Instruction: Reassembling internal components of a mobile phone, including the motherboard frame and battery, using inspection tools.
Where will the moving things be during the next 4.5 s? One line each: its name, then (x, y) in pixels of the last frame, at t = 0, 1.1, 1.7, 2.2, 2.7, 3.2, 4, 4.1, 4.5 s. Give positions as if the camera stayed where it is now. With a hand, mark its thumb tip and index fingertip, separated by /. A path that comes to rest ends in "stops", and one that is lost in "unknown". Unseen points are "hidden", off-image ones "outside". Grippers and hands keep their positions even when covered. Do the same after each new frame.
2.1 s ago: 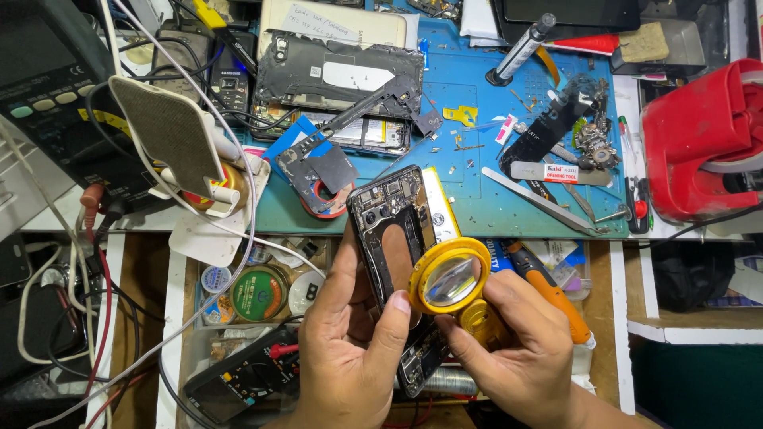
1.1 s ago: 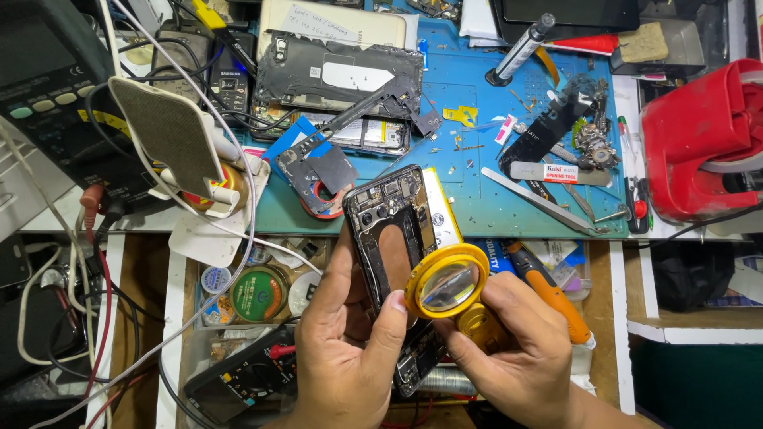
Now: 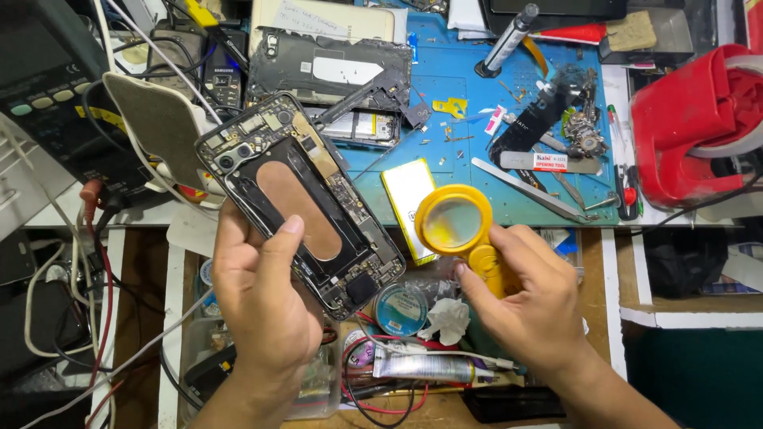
opened black smartphone with exposed board: (300, 207) (385, 233) (404, 244) stops
yellow magnifying glass: (466, 238) (464, 352) stops
curved metal tweezers: (527, 191) (554, 170) (552, 244) (561, 268) (558, 289) stops
left hand: (293, 223)/(260, 176) (384, 249)/(370, 199) (404, 257)/(388, 208) stops
right hand: (459, 266)/(473, 232) (580, 196)/(583, 162) (522, 253)/(539, 243) (522, 272)/(523, 254) (528, 308)/(511, 268) stops

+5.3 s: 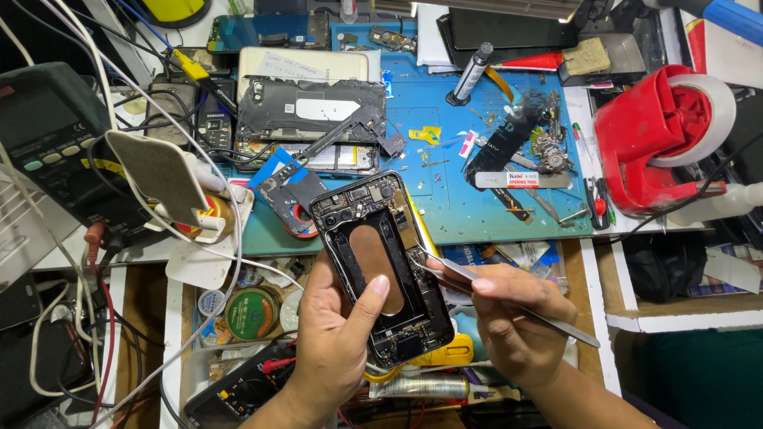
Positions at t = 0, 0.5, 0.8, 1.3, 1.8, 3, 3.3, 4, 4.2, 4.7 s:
left hand: (380, 281)/(369, 242) (381, 282)/(372, 243) (381, 282)/(370, 243) (381, 282)/(372, 243) (374, 275)/(361, 225) (379, 283)/(369, 243) stops
right hand: (492, 318)/(477, 288) (492, 315)/(477, 287) (493, 318)/(477, 287) (491, 317)/(474, 286) (516, 321)/(503, 279) (497, 313)/(485, 291) (496, 308)/(484, 293) (502, 322)/(485, 293) (507, 322)/(485, 292) (507, 331)/(486, 294)

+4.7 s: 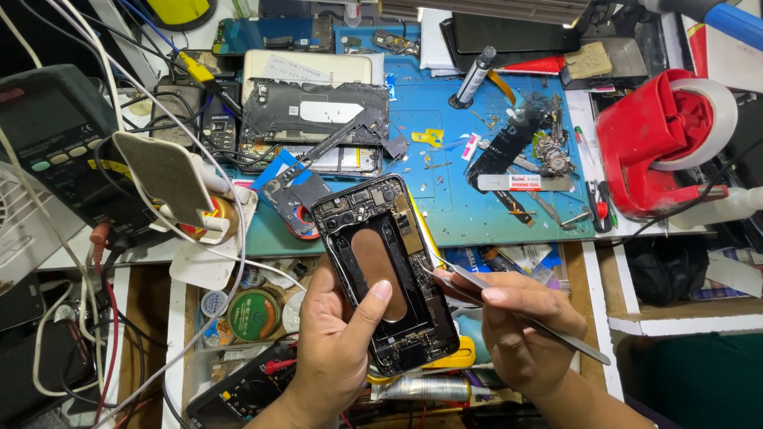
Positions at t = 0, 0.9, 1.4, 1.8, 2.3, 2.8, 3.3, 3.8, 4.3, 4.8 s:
opened black smartphone with exposed board: (384, 272) (384, 273) (385, 272) (385, 273) (374, 266) (373, 265) (370, 261) (363, 256) (336, 237) (303, 217)
yellow magnifying glass: (429, 365) (429, 365) (429, 365) (429, 365) (429, 365) (429, 365) (429, 365) (429, 365) (429, 365) (377, 359)
curved metal tweezers: (519, 311) (519, 312) (519, 312) (518, 311) (524, 325) (501, 287) (497, 290) (551, 225) (487, 208) (487, 208)
left hand: (382, 287)/(370, 245) (382, 287)/(372, 247) (382, 288)/(374, 247) (382, 288)/(372, 247) (373, 280)/(362, 234) (374, 285)/(360, 237) (379, 290)/(360, 237) (361, 279)/(355, 239) (342, 265)/(325, 211) (315, 257)/(294, 209)
right hand: (510, 332)/(489, 296) (508, 327)/(491, 297) (507, 330)/(489, 298) (505, 330)/(488, 298) (506, 318)/(499, 314) (476, 283)/(470, 264) (471, 285)/(467, 259) (531, 213)/(547, 207) (408, 338)/(427, 307) (404, 347)/(414, 350)

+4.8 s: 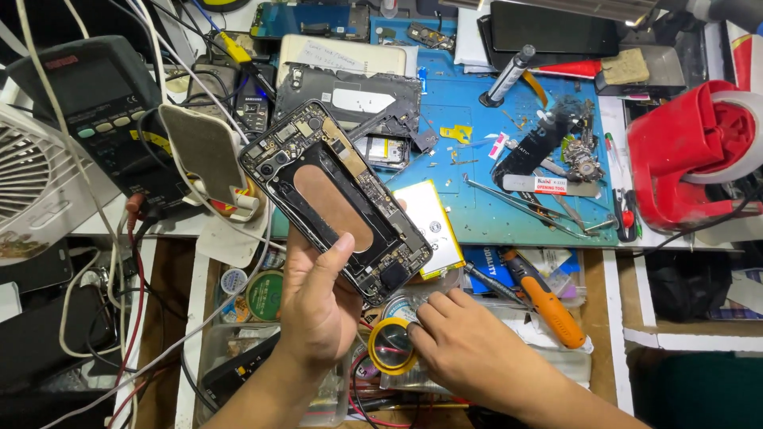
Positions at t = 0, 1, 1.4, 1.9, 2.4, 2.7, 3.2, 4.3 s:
opened black smartphone with exposed board: (336, 203) (362, 215) (360, 215) (367, 218) stops
yellow magnifying glass: (405, 346) (444, 312) (439, 318) (442, 315) (442, 313) (444, 310) (450, 309) (458, 305)
left hand: (346, 242)/(327, 194) (378, 269)/(357, 209) (379, 271)/(353, 209) (381, 272)/(363, 216) (383, 275)/(365, 220) (380, 275)/(365, 223) (379, 274)/(361, 217) (377, 274)/(356, 219)
right hand: (421, 340)/(432, 343) (464, 345)/(490, 321) (460, 347)/(488, 318) (460, 347)/(488, 323) (463, 343)/(492, 321) (465, 347)/(494, 324) (466, 343)/(497, 318) (470, 346)/(506, 322)

